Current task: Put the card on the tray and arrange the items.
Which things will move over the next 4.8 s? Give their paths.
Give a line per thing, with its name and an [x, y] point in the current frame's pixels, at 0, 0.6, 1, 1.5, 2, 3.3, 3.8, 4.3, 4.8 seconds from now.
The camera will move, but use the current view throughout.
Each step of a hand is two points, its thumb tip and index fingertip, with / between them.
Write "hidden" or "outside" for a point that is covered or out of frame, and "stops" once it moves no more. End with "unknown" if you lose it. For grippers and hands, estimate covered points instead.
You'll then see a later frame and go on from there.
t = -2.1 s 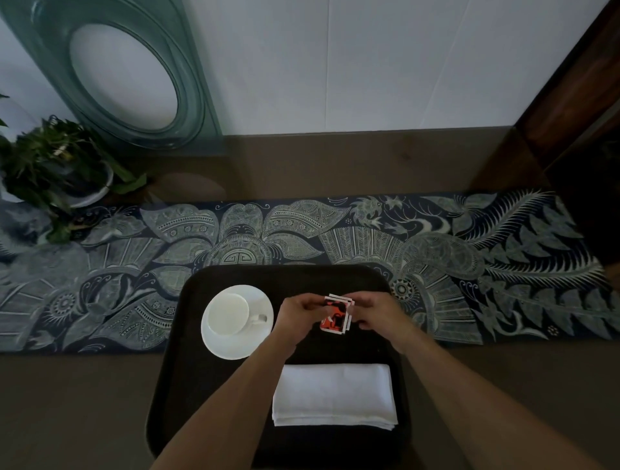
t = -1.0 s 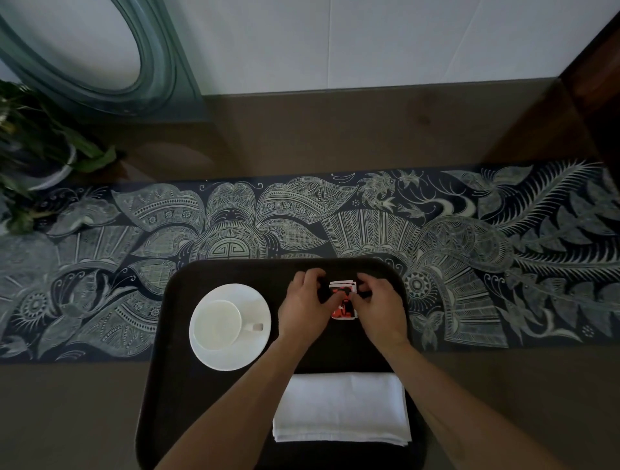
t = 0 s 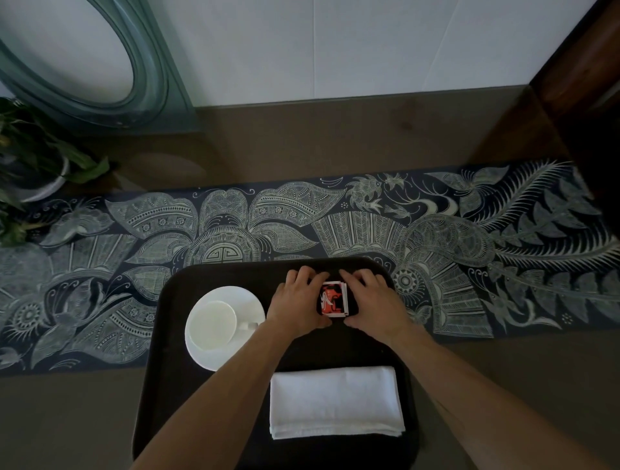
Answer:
left hand: [329, 320]/[325, 272] [320, 365]/[308, 339] [288, 423]/[274, 391] [205, 428]/[196, 395] [173, 369]/[173, 333] [195, 343]/[190, 296] [195, 339]/[190, 293] [200, 341]/[195, 295] [201, 338]/[197, 293]
right hand: [345, 318]/[344, 269] [346, 357]/[349, 340] [349, 402]/[349, 375] [293, 395]/[296, 366] [256, 363]/[274, 324] [247, 348]/[261, 299] [244, 350]/[261, 302] [250, 353]/[265, 305] [252, 352]/[267, 305]

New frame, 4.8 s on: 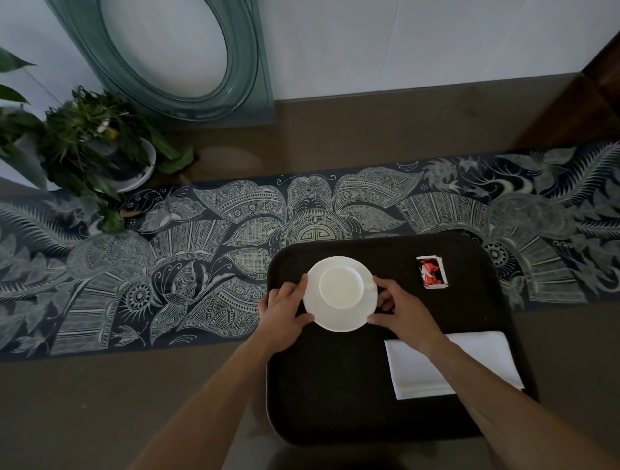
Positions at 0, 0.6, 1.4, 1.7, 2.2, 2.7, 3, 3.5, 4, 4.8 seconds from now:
folded white napkin: [452, 364] [452, 364] [452, 364] [451, 365] [452, 367] [408, 369] [389, 369] [390, 366] stops
left hand: [312, 311]/[303, 270] [311, 313]/[300, 280] [384, 355]/[373, 339] [393, 358]/[383, 336] [388, 351]/[388, 345] [344, 352]/[343, 345] [327, 354]/[326, 347] [327, 351]/[323, 342] [343, 395]/[341, 382] [338, 406]/[342, 396]
right hand: [367, 320]/[373, 279] [368, 316]/[376, 282] [477, 350]/[469, 325] [498, 349]/[482, 321] [501, 337]/[489, 330] [452, 340]/[444, 331] [433, 339]/[427, 330] [434, 343]/[430, 321] [432, 392]/[421, 373] [445, 406]/[430, 388]

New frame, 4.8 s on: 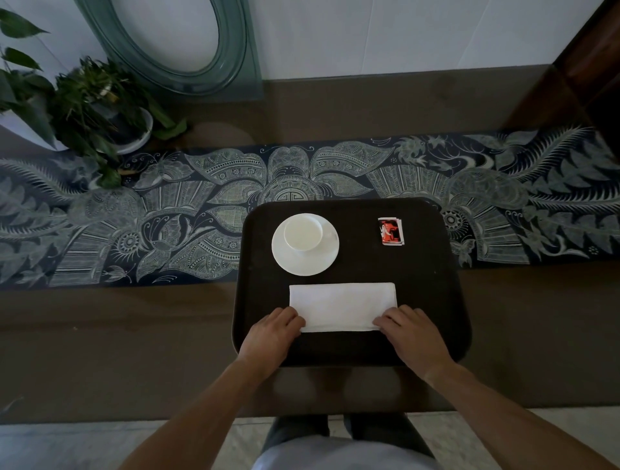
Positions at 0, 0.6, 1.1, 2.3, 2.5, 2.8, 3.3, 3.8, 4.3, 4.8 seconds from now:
left hand: [295, 337]/[298, 328] [311, 324]/[309, 315] [343, 306]/[341, 282] [324, 317]/[319, 286] [308, 319]/[304, 289] [310, 319]/[305, 287] [340, 301]/[340, 284] [379, 262]/[375, 243] [385, 242]/[378, 217] [386, 247]/[379, 210]
right hand: [390, 343]/[378, 328] [377, 319]/[375, 312] [348, 308]/[352, 279] [361, 311]/[366, 281] [375, 311]/[380, 281] [373, 312]/[377, 279] [403, 290]/[404, 285] [429, 255]/[432, 246] [413, 241]/[413, 219] [402, 242]/[401, 209]

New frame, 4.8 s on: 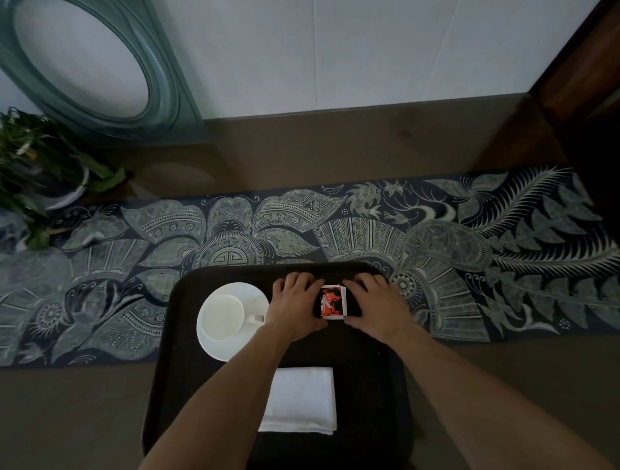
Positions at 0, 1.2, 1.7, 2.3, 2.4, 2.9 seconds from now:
small stack of red and white cards: [333, 302] [334, 303] [326, 307] [325, 310] stops
left hand: [326, 321]/[321, 276] [327, 320]/[323, 283] [319, 326]/[316, 288] stops
right hand: [344, 317]/[345, 275] [343, 319]/[344, 282] [334, 323]/[335, 286] [334, 327]/[335, 289] stops

